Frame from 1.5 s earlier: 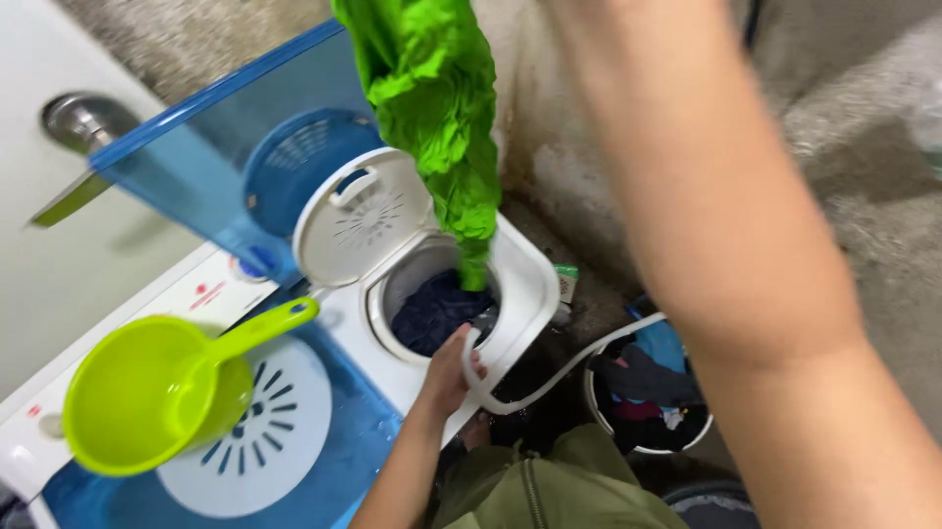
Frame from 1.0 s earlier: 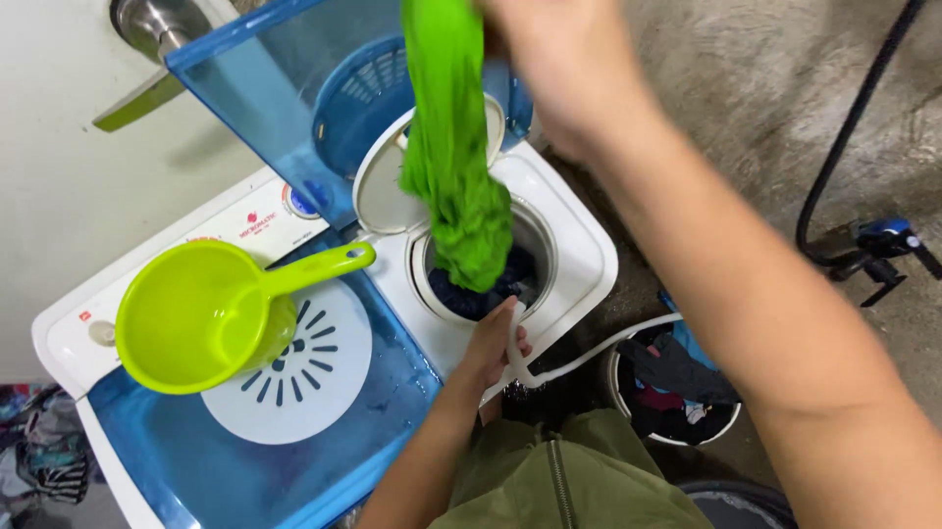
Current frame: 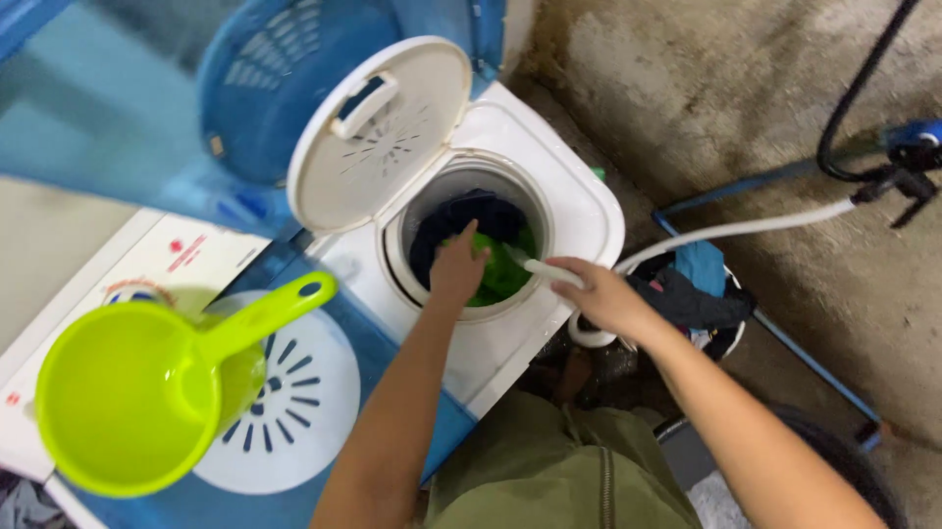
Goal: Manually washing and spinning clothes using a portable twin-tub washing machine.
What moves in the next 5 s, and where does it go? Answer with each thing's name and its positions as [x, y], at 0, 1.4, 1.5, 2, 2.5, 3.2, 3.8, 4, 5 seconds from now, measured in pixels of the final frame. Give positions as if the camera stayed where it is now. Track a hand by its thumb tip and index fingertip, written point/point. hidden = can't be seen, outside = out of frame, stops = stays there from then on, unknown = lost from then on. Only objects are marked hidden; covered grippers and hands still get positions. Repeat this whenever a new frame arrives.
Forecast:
white water hose: [648, 254] [679, 155] [681, 149] [678, 164] [666, 127] [685, 191] [683, 255] [669, 266] [639, 274]
left hand: [490, 257]/[479, 225] [493, 304]/[514, 280] [494, 307]/[514, 279] [507, 264]/[500, 206] [508, 258]/[496, 199] [496, 218]/[494, 210] [441, 240]/[447, 243] [432, 239]/[441, 244] [501, 281]/[520, 282]
right hand: [552, 286]/[547, 261] [585, 229]/[569, 215] [588, 228]/[571, 213] [565, 191]/[556, 178] [564, 187]/[552, 175] [564, 216]/[554, 202] [509, 252]/[500, 233] [499, 255]/[493, 236] [512, 275]/[511, 271]

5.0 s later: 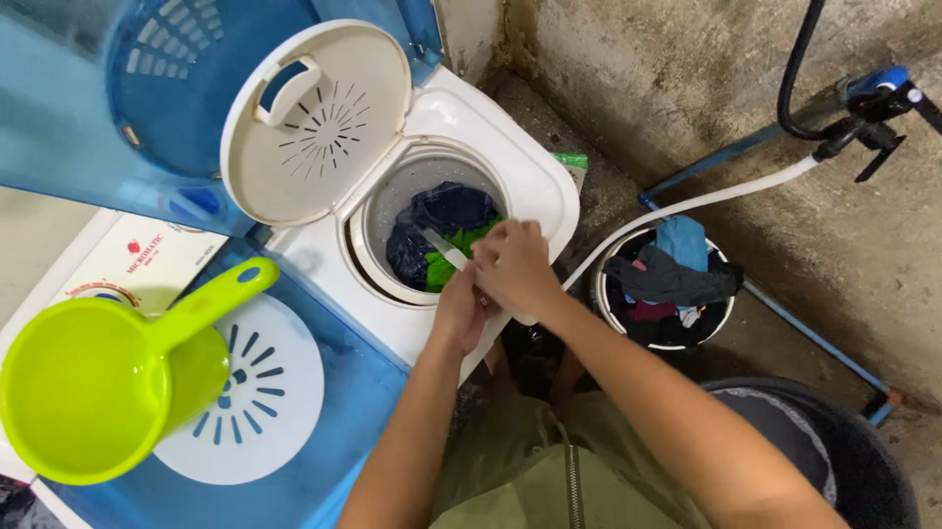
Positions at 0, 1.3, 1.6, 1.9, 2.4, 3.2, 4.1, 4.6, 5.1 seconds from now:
white water hose: [603, 247] [658, 240] [677, 235] [682, 228] [692, 225] [612, 370] [570, 259] [617, 188] [616, 185]
dark gray garment: [674, 281] [674, 281] [674, 281] [674, 281] [668, 275] [595, 64] [430, 219] [434, 219] [460, 226]
left hand: [469, 264]/[490, 264] [627, 321]/[620, 289] [661, 339]/[652, 307] [662, 341]/[656, 315] [662, 335]/[653, 311] [492, 337]/[473, 289] [431, 250]/[431, 233] [478, 228]/[458, 188] [469, 181]/[468, 176]
right hand: [476, 256]/[477, 253] [658, 238]/[643, 237] [672, 294]/[672, 292] [660, 299]/[674, 263] [678, 270]/[678, 265] outside [475, 308]/[470, 261] [513, 212]/[509, 198] [512, 201]/[507, 186]

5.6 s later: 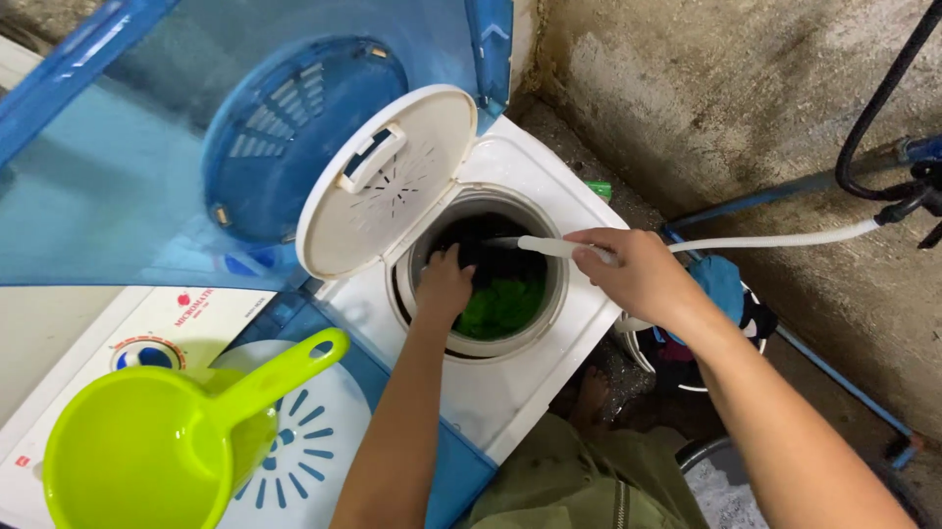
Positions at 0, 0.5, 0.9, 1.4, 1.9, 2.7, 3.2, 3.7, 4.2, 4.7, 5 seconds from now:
white water hose: [689, 245] [682, 219] [670, 192] [678, 205] [681, 203] [655, 206] [682, 203] [667, 272] [676, 262] [662, 276] [664, 289]
dark gray garment: [486, 257] [494, 241] [497, 247] [482, 240] [489, 242] [489, 241] [484, 234] stops
turquoise blue garment: [717, 288] [717, 288] [717, 288] [717, 288] [717, 288] [717, 288] [717, 288] [717, 288] [717, 288] [717, 288] [696, 286]
left hand: [472, 269]/[454, 244] [517, 274]/[496, 241] [513, 275]/[487, 240] [526, 277]/[516, 241] [538, 276]/[540, 246] [496, 297]/[461, 267] [494, 286]/[446, 263] [502, 236]/[534, 239] [511, 250]/[475, 237] [504, 241]/[477, 227] [514, 238]/[490, 223]
right hand: [576, 257]/[569, 242] [577, 248]/[569, 237] [570, 255]/[559, 244] [595, 238]/[588, 229] [580, 250]/[569, 241] [542, 251]/[537, 244] [574, 261]/[567, 253] [552, 269]/[549, 252] [614, 246]/[612, 228] [677, 289]/[712, 279] [698, 301]/[729, 297]

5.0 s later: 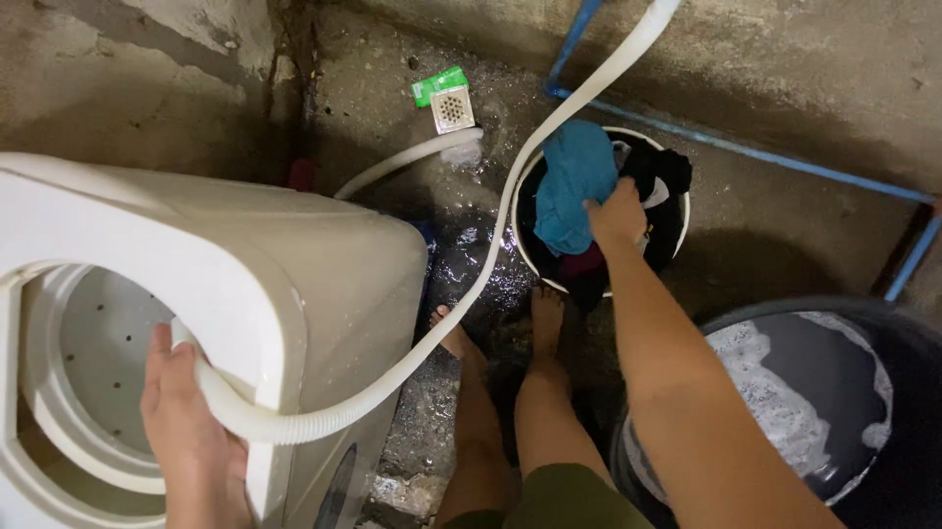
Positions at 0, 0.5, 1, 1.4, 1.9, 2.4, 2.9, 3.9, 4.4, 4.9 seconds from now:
white water hose: [495, 250] [458, 270] [386, 380] [339, 439] [278, 384] [241, 397] [158, 303] [165, 288] [170, 325] [214, 299]
turquoise blue garment: [574, 184] [521, 350] hidden outside [102, 432] [193, 365] [241, 327] [259, 335] [252, 344] [242, 319]
left hand: [181, 349]/[166, 324] [201, 383]/[156, 364] [197, 441]/[161, 421] [227, 437]/[201, 407] [207, 434]/[162, 405] [220, 355]/[210, 327] [280, 332]/[261, 309] [296, 323]/[261, 280] [272, 314]/[222, 287] [294, 326]/[232, 322]
right hand: [586, 200]/[623, 175] [523, 263]/[532, 220] unknown

